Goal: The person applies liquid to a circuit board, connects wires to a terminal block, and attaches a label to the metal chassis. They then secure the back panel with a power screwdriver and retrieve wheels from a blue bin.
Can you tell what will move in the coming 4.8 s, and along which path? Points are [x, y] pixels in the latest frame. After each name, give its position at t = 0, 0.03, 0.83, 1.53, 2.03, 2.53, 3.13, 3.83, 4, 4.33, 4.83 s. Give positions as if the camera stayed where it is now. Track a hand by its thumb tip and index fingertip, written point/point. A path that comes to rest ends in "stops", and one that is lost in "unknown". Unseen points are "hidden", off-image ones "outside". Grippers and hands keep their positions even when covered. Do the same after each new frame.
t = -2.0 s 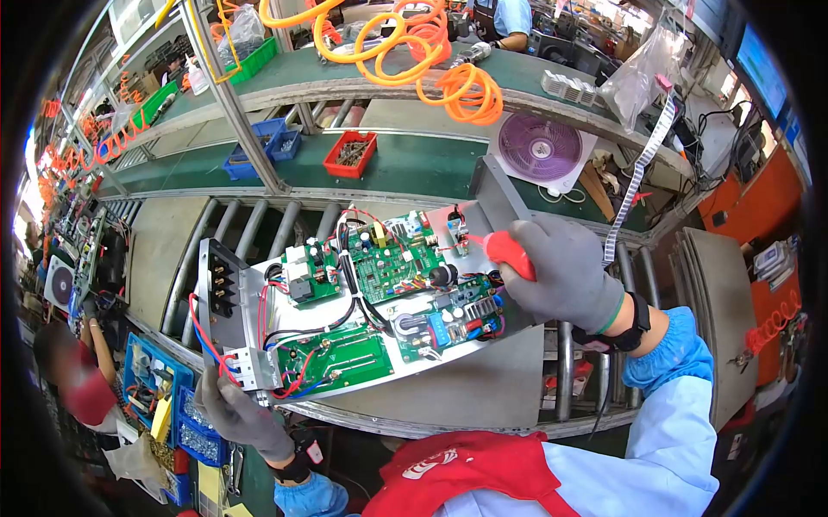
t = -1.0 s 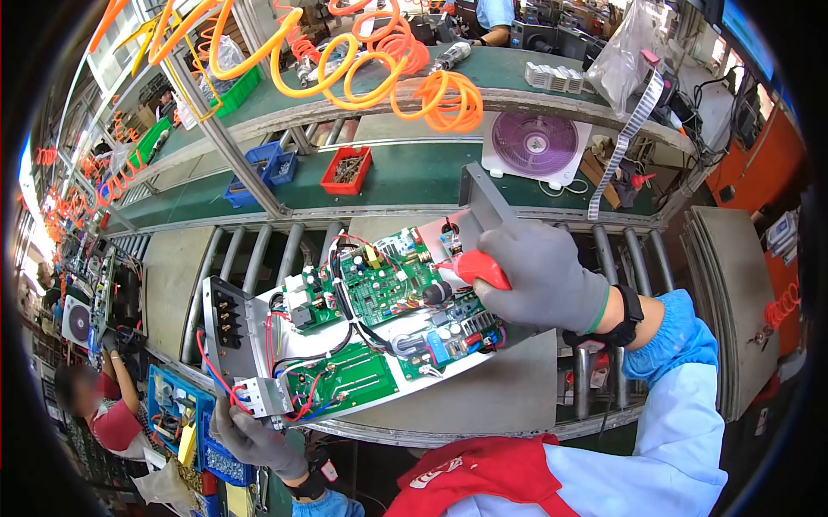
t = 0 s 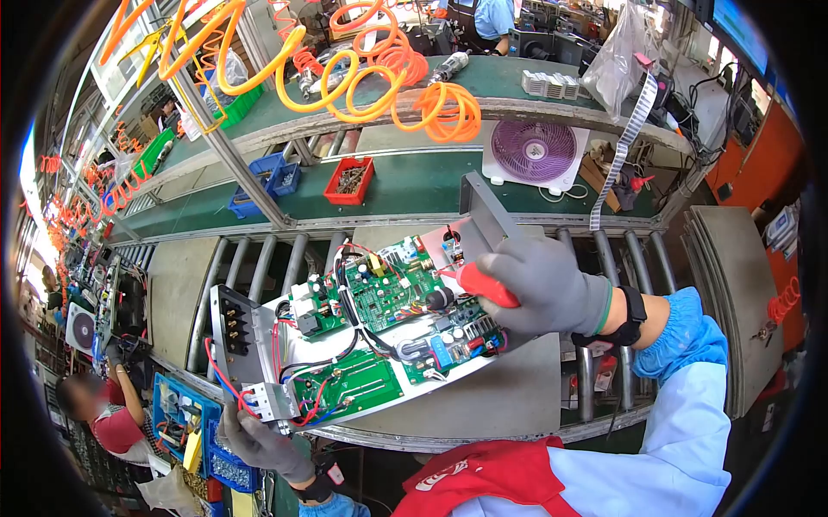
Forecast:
red squeeze bottle: [483, 283] [485, 282] [477, 224] [451, 153] [458, 191] [536, 435] [265, 457] [246, 467] stops
metal chassis with circuit boards: [373, 322] [373, 322] [374, 322] [375, 327] [382, 336] [383, 351] stops
red and blue wire bundle: [220, 375] [220, 375] [220, 375] [220, 375] [220, 375] [220, 375] [220, 375] [199, 367] [189, 364] [230, 406] [246, 407]
left hand: [239, 417]/[227, 402] [239, 417]/[227, 402] [240, 418]/[228, 402] [241, 418]/[228, 404] [233, 404]/[215, 396] [230, 439]/[222, 430] [279, 459]/[265, 453] [243, 413]/[224, 391] [228, 374]/[223, 367] [229, 401]/[232, 388] [243, 400]/[238, 387]
right hand: [493, 300]/[485, 268] [495, 298]/[488, 264] [481, 232]/[483, 206] [463, 153]/[461, 141] [482, 178]/[470, 169] [594, 450]/[595, 353] [236, 453]/[220, 435] [199, 341]/[188, 340] [161, 353]/[138, 341] [223, 370]/[223, 356] [235, 374]/[228, 363]

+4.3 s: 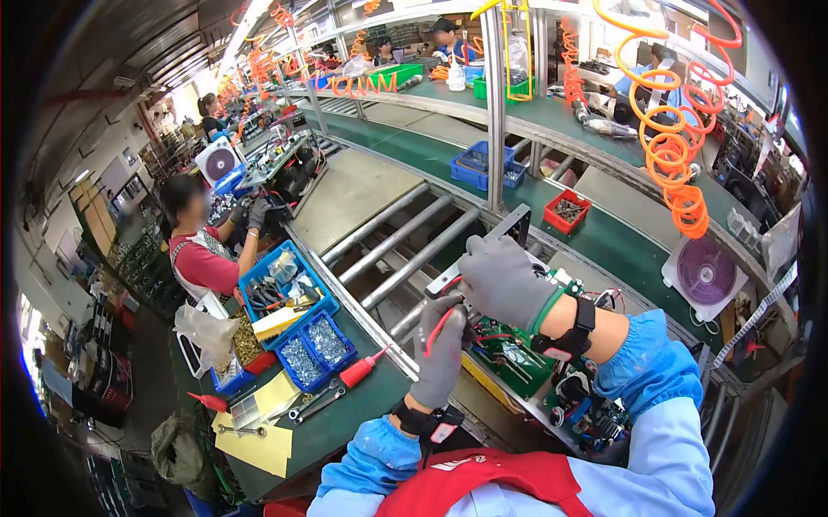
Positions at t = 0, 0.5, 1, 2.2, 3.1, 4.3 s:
red and blue wire bundle: [444, 317] [449, 326] [470, 270] [497, 238] [503, 239] [504, 241]
left hand: [457, 312]/[463, 304] [458, 319]/[457, 307] [464, 303]/[456, 295] [493, 248]/[488, 245] [498, 252]/[494, 252] [499, 261]/[499, 240]
right hand: [469, 285]/[476, 274] [469, 295]/[468, 283] [487, 240]/[493, 249] [529, 235]/[521, 225] [516, 248]/[516, 241] [530, 228]/[528, 212]

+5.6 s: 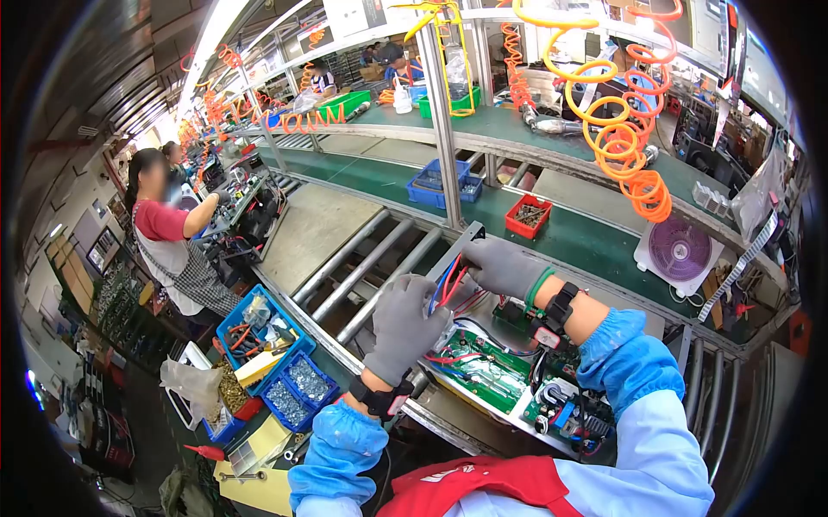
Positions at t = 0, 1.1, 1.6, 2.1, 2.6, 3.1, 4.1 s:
left hand: [441, 308]/[432, 292] [304, 389]/[300, 384] [305, 380]/[304, 380] [298, 350]/[303, 346] [374, 337]/[374, 327] [376, 332]/[378, 319] [393, 299]/[394, 289]
right hand: [474, 270]/[470, 262] [485, 237]/[486, 238] [442, 291]/[446, 288] [397, 339]/[399, 332] [397, 343]/[398, 340] [407, 333]/[406, 332] [474, 250]/[470, 252]

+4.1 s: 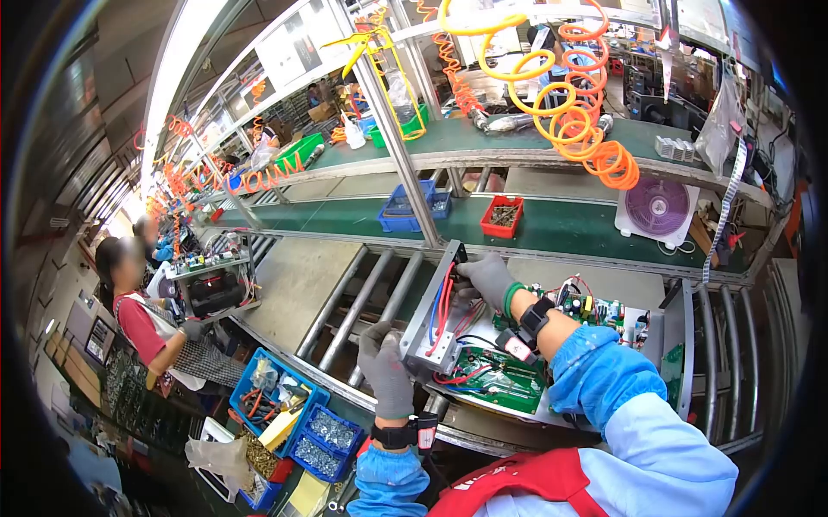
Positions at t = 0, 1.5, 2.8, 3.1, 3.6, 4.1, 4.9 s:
left hand: [391, 336]/[390, 326] [390, 323]/[381, 314] [393, 312]/[379, 298] [399, 315]/[390, 298] [397, 327]/[402, 317] [398, 331]/[402, 321] [321, 453]/[316, 450]
right hand: [458, 267]/[454, 271] [455, 274]/[452, 281] [423, 294]/[421, 295] [415, 304]/[415, 316] [453, 284]/[449, 286] [452, 290]/[453, 291] [450, 279]/[445, 287]

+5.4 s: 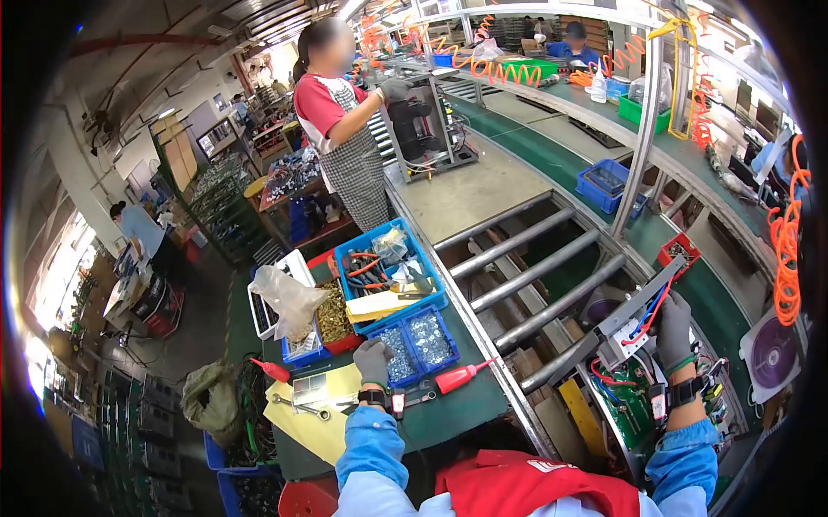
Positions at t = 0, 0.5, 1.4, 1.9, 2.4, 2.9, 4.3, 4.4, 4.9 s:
left hand: [381, 343]/[382, 340] [529, 317]/[535, 302] [647, 284]/[648, 280] [604, 281]/[608, 276] [607, 280]/[608, 277] [610, 279]/[612, 275] [671, 299]/[673, 288] [673, 304]/[674, 292] [610, 286]/[613, 269]
right hand: [663, 291]/[654, 290] [667, 295]/[659, 296] [692, 292]/[685, 298] [663, 294]/[656, 296] [664, 293]/[655, 296] [665, 291]/[655, 295] [684, 306]/[671, 307] [685, 308]/[671, 313] [672, 292]/[666, 294]

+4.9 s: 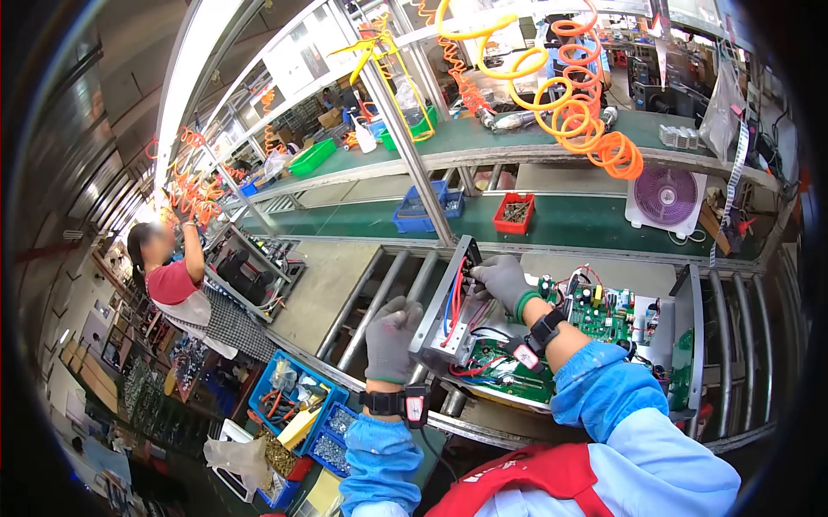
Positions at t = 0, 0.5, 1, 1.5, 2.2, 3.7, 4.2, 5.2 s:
left hand: [400, 313]/[401, 297] [397, 313]/[398, 300] [397, 304]/[397, 298] [400, 306]/[399, 300] [424, 301]/[427, 287] [433, 305]/[431, 299] stops
right hand: [473, 269]/[473, 273] [467, 266]/[469, 275] [466, 270]/[469, 277] [474, 269]/[469, 274] [436, 293]/[439, 302] [471, 261]/[475, 264] [478, 265]/[474, 267] [604, 165]/[608, 163]

